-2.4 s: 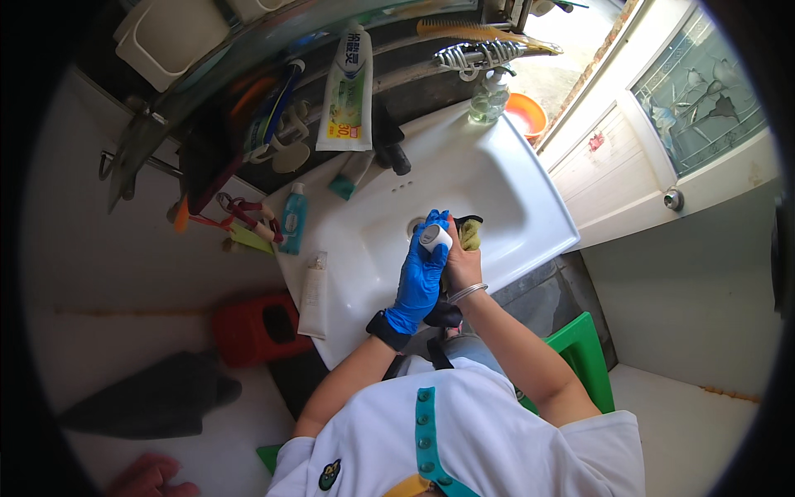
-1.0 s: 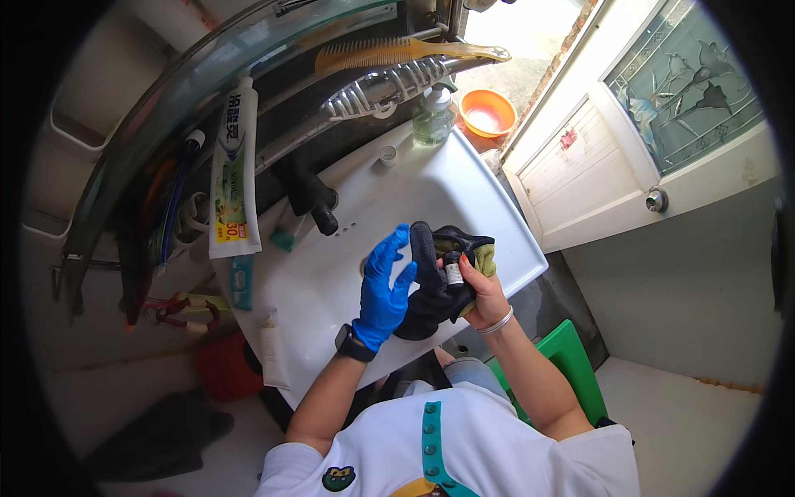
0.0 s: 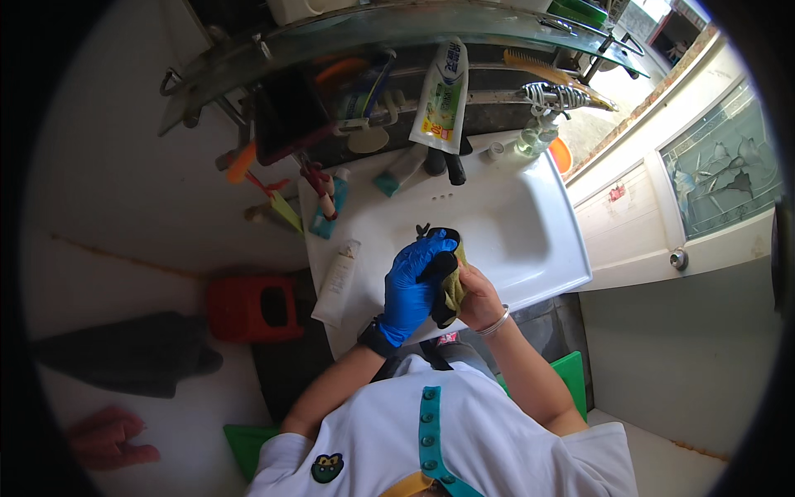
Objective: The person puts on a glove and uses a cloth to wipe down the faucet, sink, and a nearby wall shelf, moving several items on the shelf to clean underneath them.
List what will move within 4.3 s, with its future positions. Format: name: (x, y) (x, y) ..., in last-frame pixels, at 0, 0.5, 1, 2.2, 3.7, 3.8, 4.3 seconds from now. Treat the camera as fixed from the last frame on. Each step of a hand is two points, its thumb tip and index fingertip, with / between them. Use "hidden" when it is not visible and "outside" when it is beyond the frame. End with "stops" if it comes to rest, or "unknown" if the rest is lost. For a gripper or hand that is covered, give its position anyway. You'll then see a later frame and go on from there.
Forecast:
olive and black cloth: (448, 280) (465, 305) (582, 266) (474, 268) (418, 238) (288, 218) (173, 136)
small black-capped vial with white label: (500, 240) (468, 244) hidden (470, 146) hidden hidden hidden
left hand: (444, 264)/(441, 241) (464, 257)/(458, 235) (470, 161)/(468, 138) (420, 280)/(424, 270) (212, 248)/(203, 208) (154, 172)/(149, 154) (136, 160)/(142, 144)
right hand: (467, 259)/(446, 253) (445, 335)/(432, 321) (596, 276)/(595, 278) (579, 253)/(548, 262) (487, 301)/(459, 159) (319, 260)/(366, 102) (173, 168)/(159, 130)

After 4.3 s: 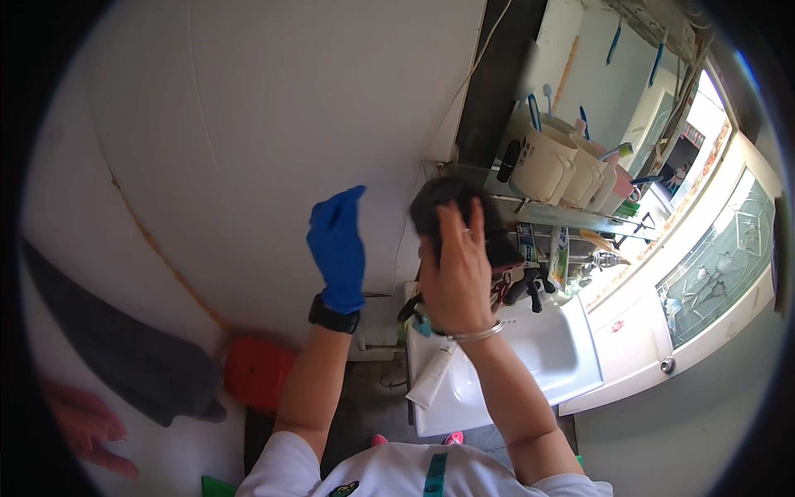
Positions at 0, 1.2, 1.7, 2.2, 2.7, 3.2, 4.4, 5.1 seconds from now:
olive and black cloth: (453, 224) (472, 216) (481, 206) (418, 208) (362, 241) (498, 53) (434, 110) (362, 331)
white power cord: (445, 122) (445, 122) (429, 134) (397, 151) (394, 111) (435, 140) (408, 176) (378, 228)
left hand: (361, 207)/(364, 196) (426, 237)/(409, 199) (420, 212)/(409, 192) (381, 219)/(392, 215) (356, 257)/(363, 242) (383, 241)/(392, 239) (363, 227)/(375, 221) (382, 239)/(393, 241)
right hand: (433, 243)/(443, 211) (462, 146)/(479, 141) (451, 162)/(474, 151) (412, 183)/(431, 163) (355, 235)/(373, 218) outside (437, 6)/(423, 22) (359, 314)/(371, 298)

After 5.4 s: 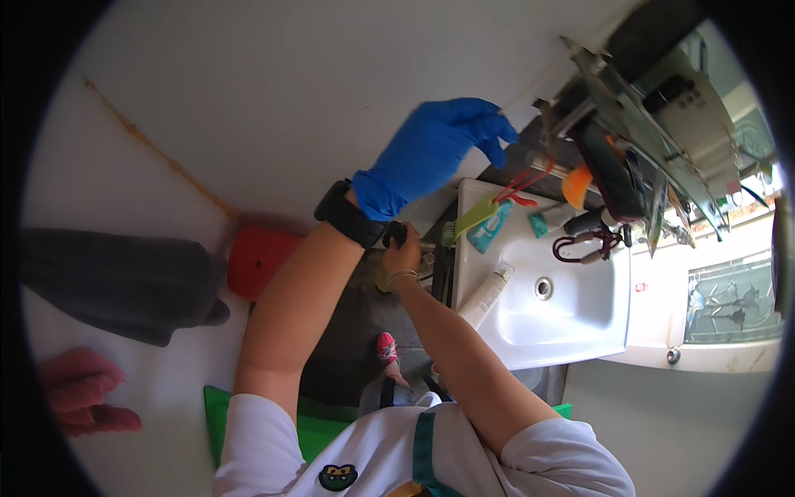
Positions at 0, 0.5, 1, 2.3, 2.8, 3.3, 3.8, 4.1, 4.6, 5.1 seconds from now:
olive and black cloth: (391, 248) (407, 254) (418, 258) (323, 276) (460, 367) (683, 261) (579, 149) (639, 202) (574, 144) (653, 122)
white power cord: (528, 89) (493, 184) (484, 215) (524, 152) (524, 152) (578, 50) (594, 88) (594, 95) (599, 94) (591, 39)
left hand: (493, 124)/(506, 131) (439, 224)/(443, 224) (431, 234)/(439, 231) (307, 308)/(293, 299) (486, 351)/(478, 285) (568, 111)/(587, 83) (551, 121)/(588, 89) (537, 137)/(565, 102) (541, 114)/(553, 80) (528, 71)/(526, 75)
right hand: (393, 236)/(405, 223) (411, 244)/(420, 233) (425, 243)/(433, 233) (343, 251)/(334, 247) (488, 395)/(411, 312) (666, 275)/(712, 234) (578, 213)/(616, 119) (619, 235)/(669, 173) (557, 168)/(604, 117) (647, 90)/(656, 79)

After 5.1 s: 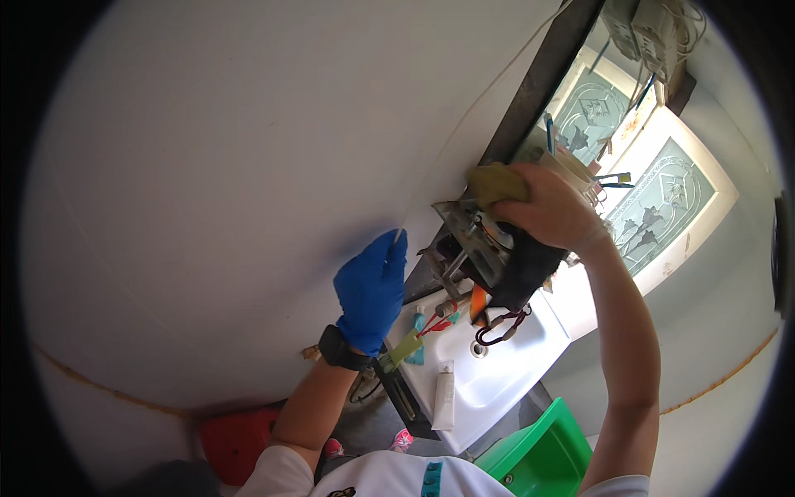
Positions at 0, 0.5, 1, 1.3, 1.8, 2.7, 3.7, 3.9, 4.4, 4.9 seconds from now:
olive and black cloth: (512, 230) (486, 234) (463, 260) (471, 280) (498, 317) (561, 313) (513, 254) (506, 257) (505, 247) (506, 250)
white power cord: (435, 162) (441, 170) (440, 163) (467, 149) stops
left hand: (402, 242)/(400, 243) (394, 236)/(391, 239) (380, 245)/(389, 230) (396, 280)/(415, 238) (451, 301)/(488, 250) (485, 248)/(516, 237) (436, 248)/(451, 230) (423, 252)/(441, 232) (431, 238)/(445, 198) (429, 236)/(456, 199)
right hand: (502, 209)/(504, 183) (478, 213)/(449, 194) (472, 248)/(420, 224) (501, 323)/(476, 290) (512, 338)/(511, 290) (599, 316)/(590, 269) (491, 222)/(483, 214) (486, 201)/(485, 193) (475, 220)/(454, 205) (485, 238)/(464, 205)

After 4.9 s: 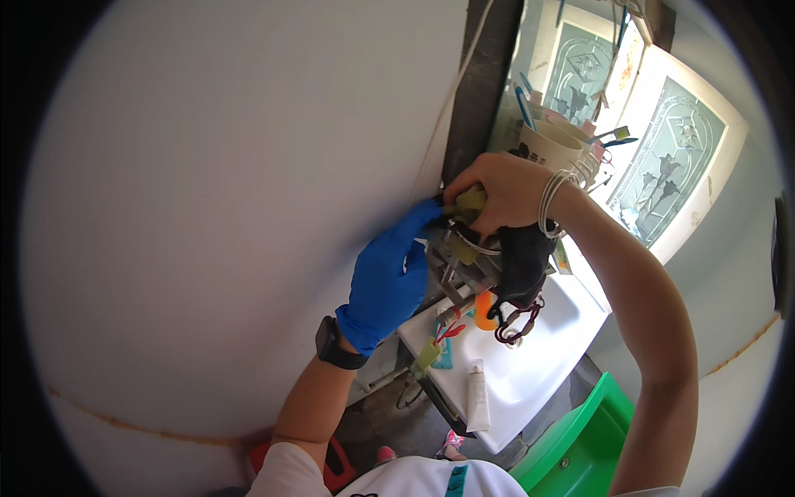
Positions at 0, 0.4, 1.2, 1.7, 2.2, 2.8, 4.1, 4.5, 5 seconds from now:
olive and black cloth: (507, 246) (504, 252) (632, 168) (621, 300) (502, 233) (509, 241) (607, 325) (601, 338) (535, 296)
slim black bottle: (500, 183) (500, 183) (500, 183) (466, 173) (423, 162) (438, 171) (461, 194) (429, 206) (432, 200)
left hand: (418, 248)/(435, 205) (409, 244)/(423, 201) (415, 241)/(433, 206) (479, 190)/(471, 180) (435, 165)/(419, 144) (440, 184)/(443, 157) (453, 194)/(470, 181) (422, 203)/(436, 201) (434, 204)/(444, 183)
right hand: (479, 238)/(454, 205) (477, 226)/(463, 198) (667, 176)/(658, 136) (637, 301)/(635, 253) (488, 192)/(470, 175) (482, 210)/(471, 197) (643, 299)/(619, 276) (628, 319)/(613, 291) (555, 288)/(556, 252)

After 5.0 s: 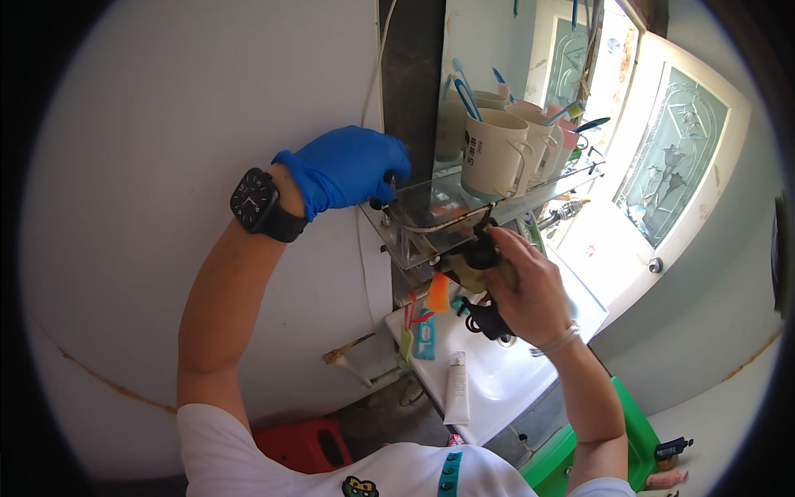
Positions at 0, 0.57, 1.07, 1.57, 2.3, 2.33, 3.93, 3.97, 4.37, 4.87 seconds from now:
olive and black cloth: (478, 276) (440, 290) (387, 323) (438, 398) (516, 394) (517, 393) (543, 359) (539, 362) (494, 463) (542, 417)
slim black bottle: (384, 190) (414, 214) (437, 191) (300, 224) (421, 156) (421, 155) (423, 175) stops
cream mug with blue toothbrush: (494, 153) (494, 153) (494, 153) (494, 153) (494, 153) (494, 153) (548, 238) (553, 258) (532, 418) (532, 389)
left hand: (383, 193)/(395, 174) (403, 194)/(415, 177) (420, 203)/(451, 183) (324, 226)/(331, 170) (427, 167)/(419, 145) (427, 166)/(417, 145) (484, 241)/(496, 291) (495, 270)/(497, 314) (495, 417)/(492, 427) (526, 393)/(521, 372)
right hand: (501, 268)/(498, 232) (434, 281)/(448, 241) (391, 312)/(390, 273) (443, 375)/(438, 353) (536, 372)/(531, 353) (539, 370)/(533, 352) (590, 328)/(565, 323) (589, 331)/(555, 324) (550, 413)/(516, 403) (562, 383)/(538, 377)

